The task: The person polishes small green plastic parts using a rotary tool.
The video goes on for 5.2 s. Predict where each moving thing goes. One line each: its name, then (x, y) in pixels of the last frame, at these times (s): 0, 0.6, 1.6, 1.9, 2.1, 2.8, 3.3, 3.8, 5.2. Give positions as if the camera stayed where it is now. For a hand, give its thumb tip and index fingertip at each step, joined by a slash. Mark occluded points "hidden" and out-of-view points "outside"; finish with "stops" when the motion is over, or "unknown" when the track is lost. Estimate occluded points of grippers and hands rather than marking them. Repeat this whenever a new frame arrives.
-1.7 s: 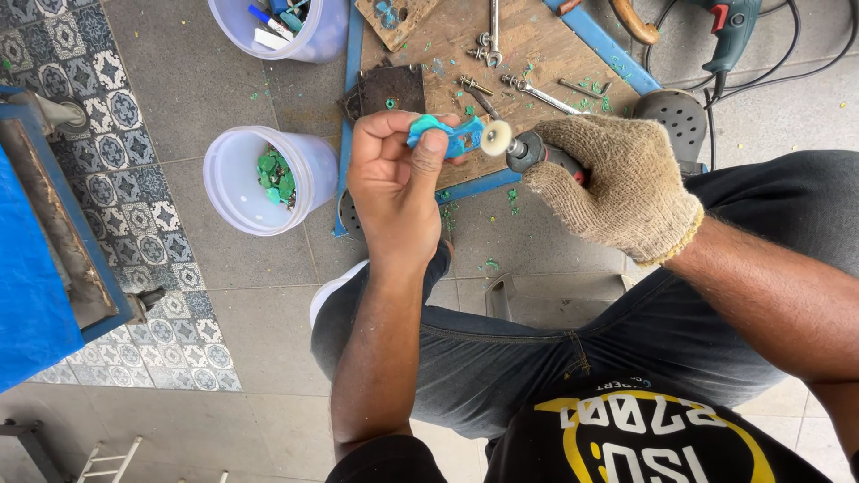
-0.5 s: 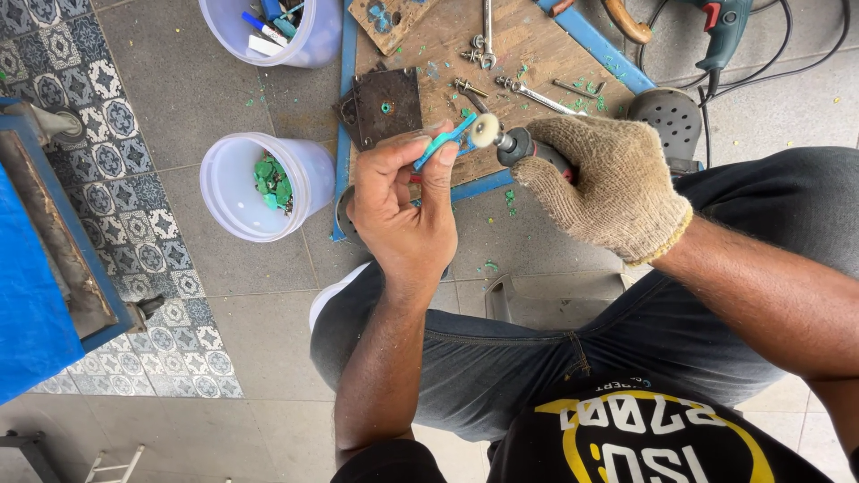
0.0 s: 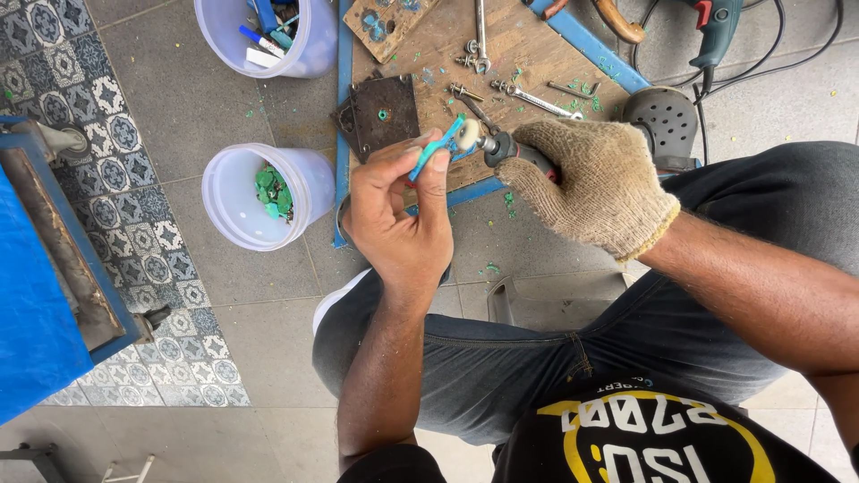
blue-green tree-shaped plastic piece: (438, 146) (410, 155) (412, 156) (409, 155) (421, 155) (414, 154) (442, 146) (455, 155) (457, 153)
rotary tool with felt polishing wheel: (513, 152) (520, 159) (513, 171) (513, 172) (509, 172) (522, 162) (516, 151) (515, 144) (521, 140)
left hand: (444, 160)/(417, 154) (413, 141)/(399, 128) (425, 139)/(411, 129) (413, 141)/(402, 131) (426, 140)/(412, 126) (399, 138)/(402, 117) (417, 136)/(424, 125) (435, 143)/(439, 131) (439, 145)/(432, 126)
right hand: (501, 173)/(516, 141) (504, 187)/(515, 139) (499, 199)/(510, 154) (499, 203)/(513, 154) (494, 202)/(510, 152) (505, 186)/(513, 145) (500, 177)/(511, 128) (502, 167)/(510, 122) (509, 163)/(512, 132)

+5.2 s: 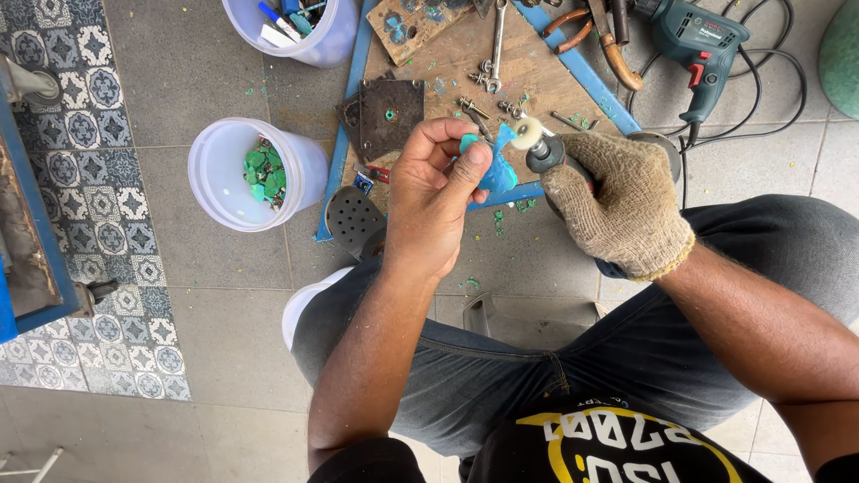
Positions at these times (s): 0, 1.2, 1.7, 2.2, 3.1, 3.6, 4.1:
right hand: (543, 179)/(546, 151) (538, 176)/(556, 174) (542, 171)/(555, 174) (535, 176)/(554, 176) (541, 184)/(551, 158) stops

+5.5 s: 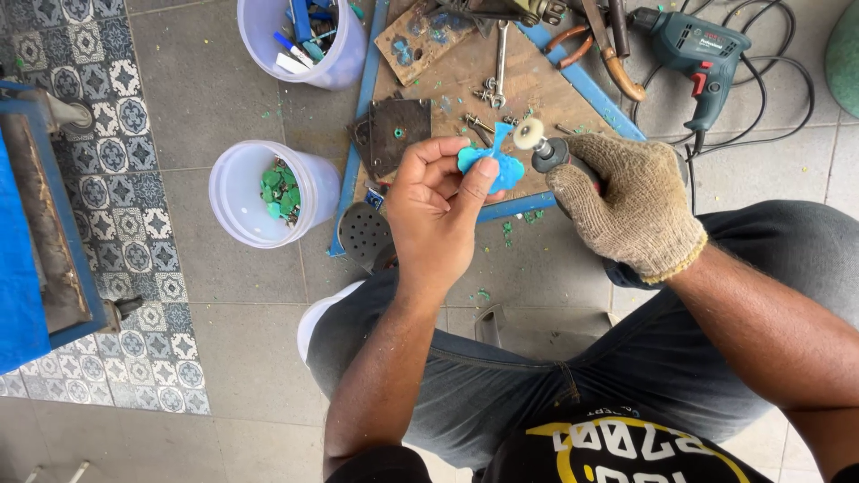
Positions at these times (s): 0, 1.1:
right hand: (550, 177)/(558, 161) (556, 172)/(562, 142)

